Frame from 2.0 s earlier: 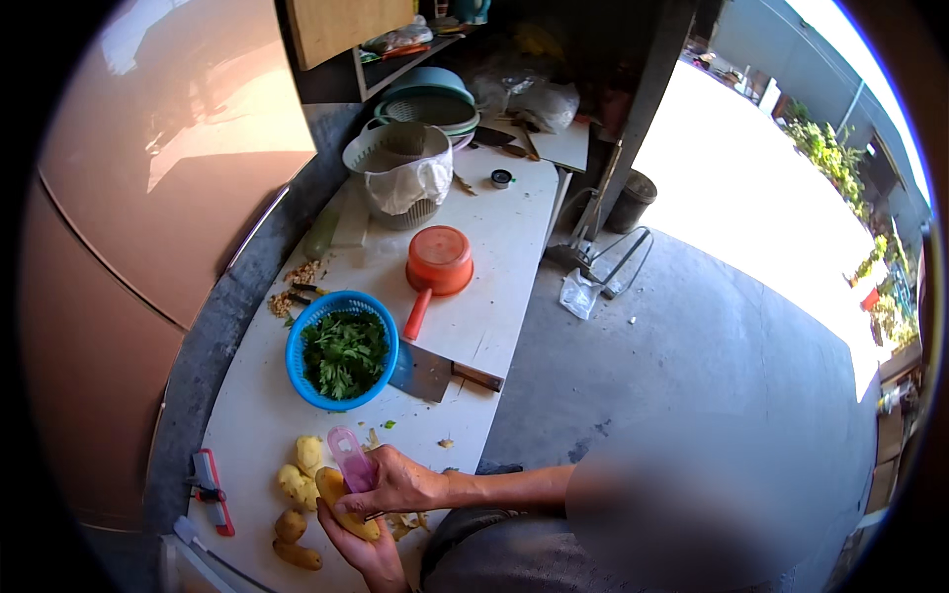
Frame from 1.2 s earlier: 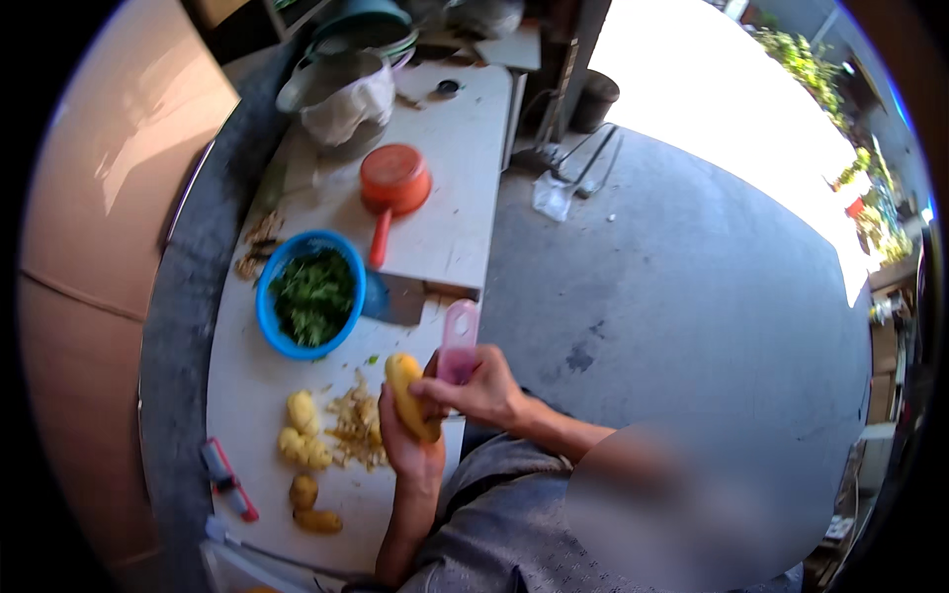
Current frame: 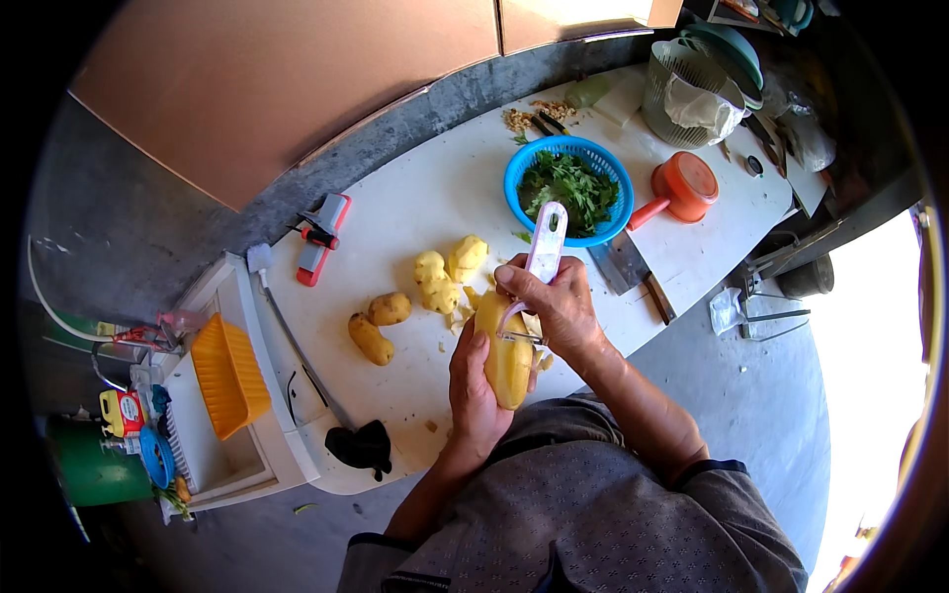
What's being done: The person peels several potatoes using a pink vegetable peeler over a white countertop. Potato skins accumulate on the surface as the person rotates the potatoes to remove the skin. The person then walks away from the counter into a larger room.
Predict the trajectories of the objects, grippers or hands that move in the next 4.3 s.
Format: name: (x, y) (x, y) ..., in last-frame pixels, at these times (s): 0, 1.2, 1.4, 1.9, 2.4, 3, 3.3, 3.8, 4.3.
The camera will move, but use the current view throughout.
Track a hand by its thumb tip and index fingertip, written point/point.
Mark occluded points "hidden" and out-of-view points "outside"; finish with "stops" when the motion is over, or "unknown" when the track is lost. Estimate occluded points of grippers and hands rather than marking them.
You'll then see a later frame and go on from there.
large oblong yellow potato: (504, 353) (503, 349) (494, 339) (471, 336) (476, 337) (485, 347) (480, 350) (459, 357) (449, 336)
pink vegetable peeler: (538, 267) (526, 216) (538, 225) (528, 266) (508, 268) (505, 244) (496, 244) (547, 203) (506, 263)
left hand: (470, 328)/(499, 308) (475, 340)/(492, 294) (473, 333)/(479, 293) (448, 329)/(451, 292) (449, 323)/(465, 293) (459, 333)/(479, 304) (450, 338)/(474, 304) (430, 351)/(460, 311) (415, 324)/(450, 302)
right hand: (500, 276)/(503, 285) (497, 218)/(502, 234) (503, 255)/(512, 256) (519, 292)/(531, 294) (467, 301)/(473, 291) (469, 262)/(484, 283) (459, 264)/(475, 284) (507, 216)/(518, 238) (476, 290)/(490, 301)

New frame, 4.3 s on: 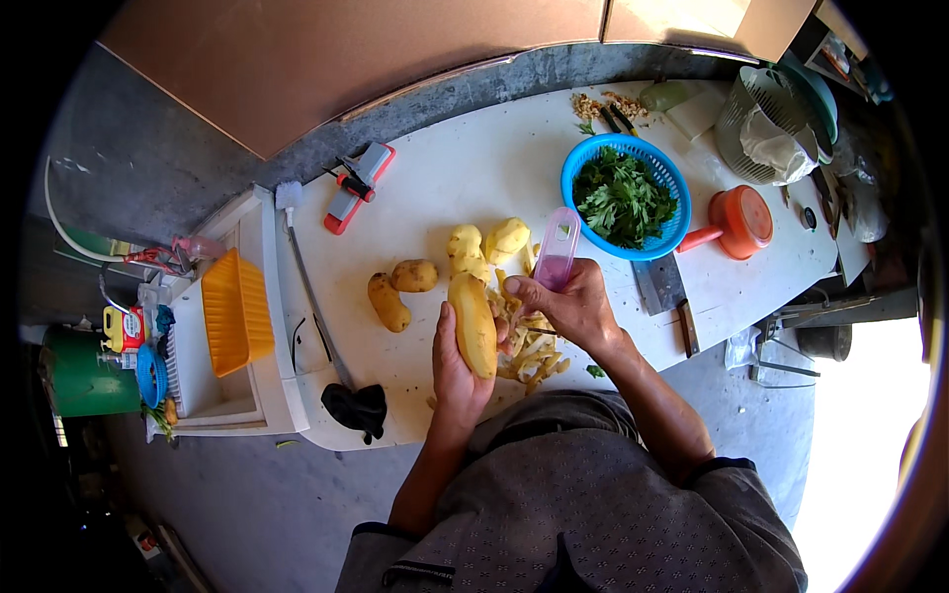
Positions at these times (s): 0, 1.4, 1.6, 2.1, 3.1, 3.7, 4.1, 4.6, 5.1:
large oblong yellow potato: (473, 325) (504, 324) (515, 336) (519, 349) (475, 334) (476, 329) (489, 328) (500, 347) (513, 361)
pink vegetable peeler: (552, 265) (539, 258) (558, 234) (563, 227) (565, 274) (577, 278) (526, 305) (536, 267) (549, 248)
left hand: (441, 306)/(481, 289) (472, 304)/(512, 294) (482, 315)/(524, 303) (480, 350)/(535, 312) (449, 325)/(482, 299) (439, 304)/(496, 293) (463, 304)/(505, 281) (463, 309)/(518, 308) (475, 329)/(538, 326)
right hand: (514, 286)/(525, 301) (504, 256)/(500, 269) (523, 230)/(513, 264) (534, 215)/(531, 252) (533, 306)/(533, 308) (530, 311)/(541, 308) (478, 340)/(485, 310) (491, 276)/(500, 284) (512, 247)/(521, 283)

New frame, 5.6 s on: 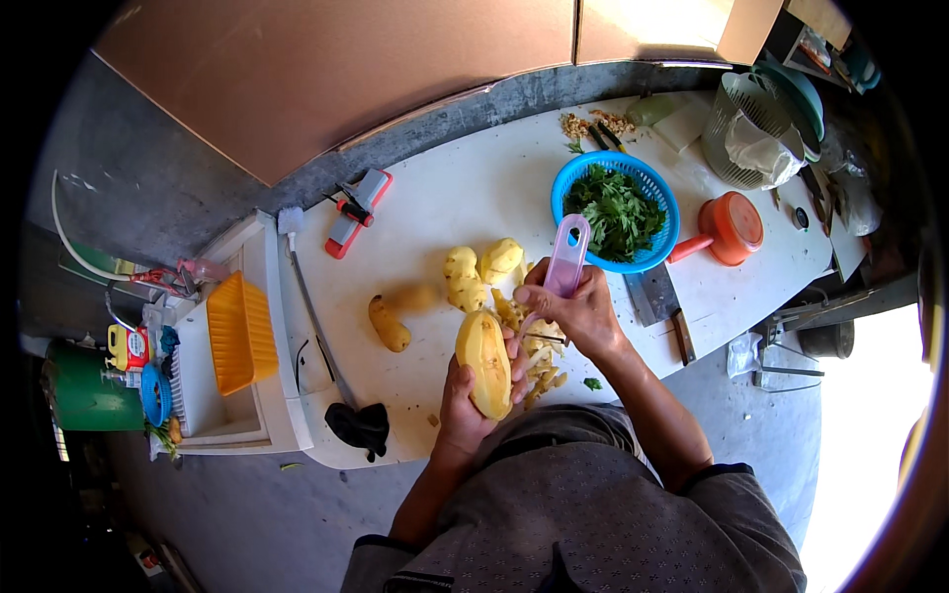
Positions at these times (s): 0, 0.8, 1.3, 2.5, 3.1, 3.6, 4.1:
large oblong yellow potato: (485, 363) (483, 359) (496, 363) (472, 360) (421, 468) hidden hidden
pink vegetable peeler: (560, 273) (564, 294) (516, 314) (557, 306) hidden hidden hidden
left hand: (462, 370)/(507, 334) (452, 336)/(494, 304) (459, 333)/(489, 315) (497, 361)/(470, 336) (411, 495)/(403, 486) (296, 578)/(290, 572) outside
right hand: (515, 294)/(528, 299) (526, 322)/(534, 323) (476, 337)/(480, 334) (565, 330)/(578, 319) (570, 391)/(569, 391) (388, 491)/(389, 487) (251, 520)/(254, 515)

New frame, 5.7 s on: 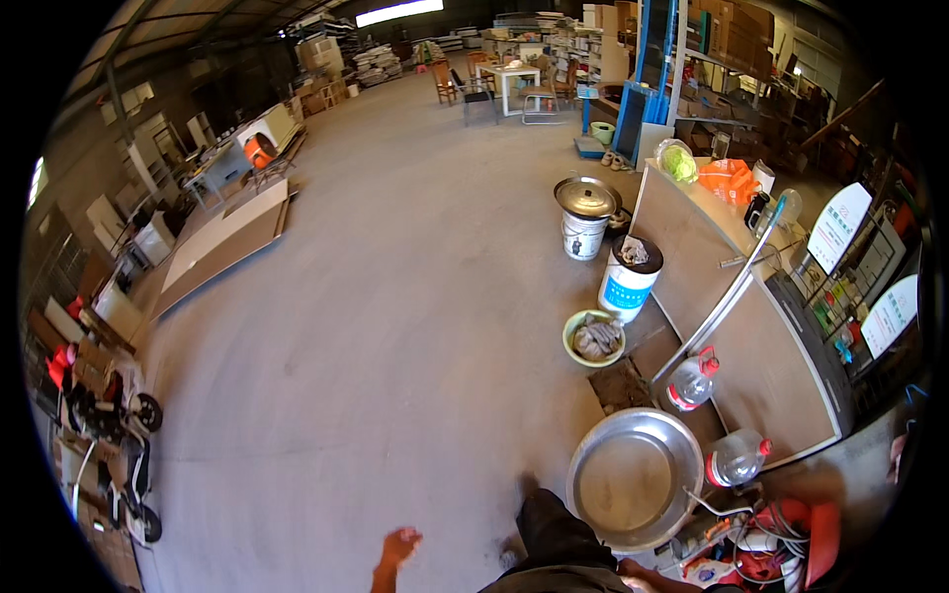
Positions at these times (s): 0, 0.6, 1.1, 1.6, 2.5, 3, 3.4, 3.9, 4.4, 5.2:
left hand: (422, 536)/(417, 536) (422, 409)/(423, 414) (414, 240)/(415, 241) (434, 181)/(437, 184) (456, 120)/(454, 122) (473, 102)/(471, 105) (487, 84)/(483, 84) (488, 83)/(486, 85) (490, 80)/(488, 83) (497, 64)/(504, 69)
right hand: (611, 579)/(612, 580) (570, 307)/(569, 308) (538, 239)/(538, 243) (524, 183)/(524, 186) (518, 129)/(521, 134) (522, 113)/(525, 115) (522, 84)/(523, 85) (513, 69)/(513, 67) (513, 69)/(509, 68) (503, 68)/(508, 68)

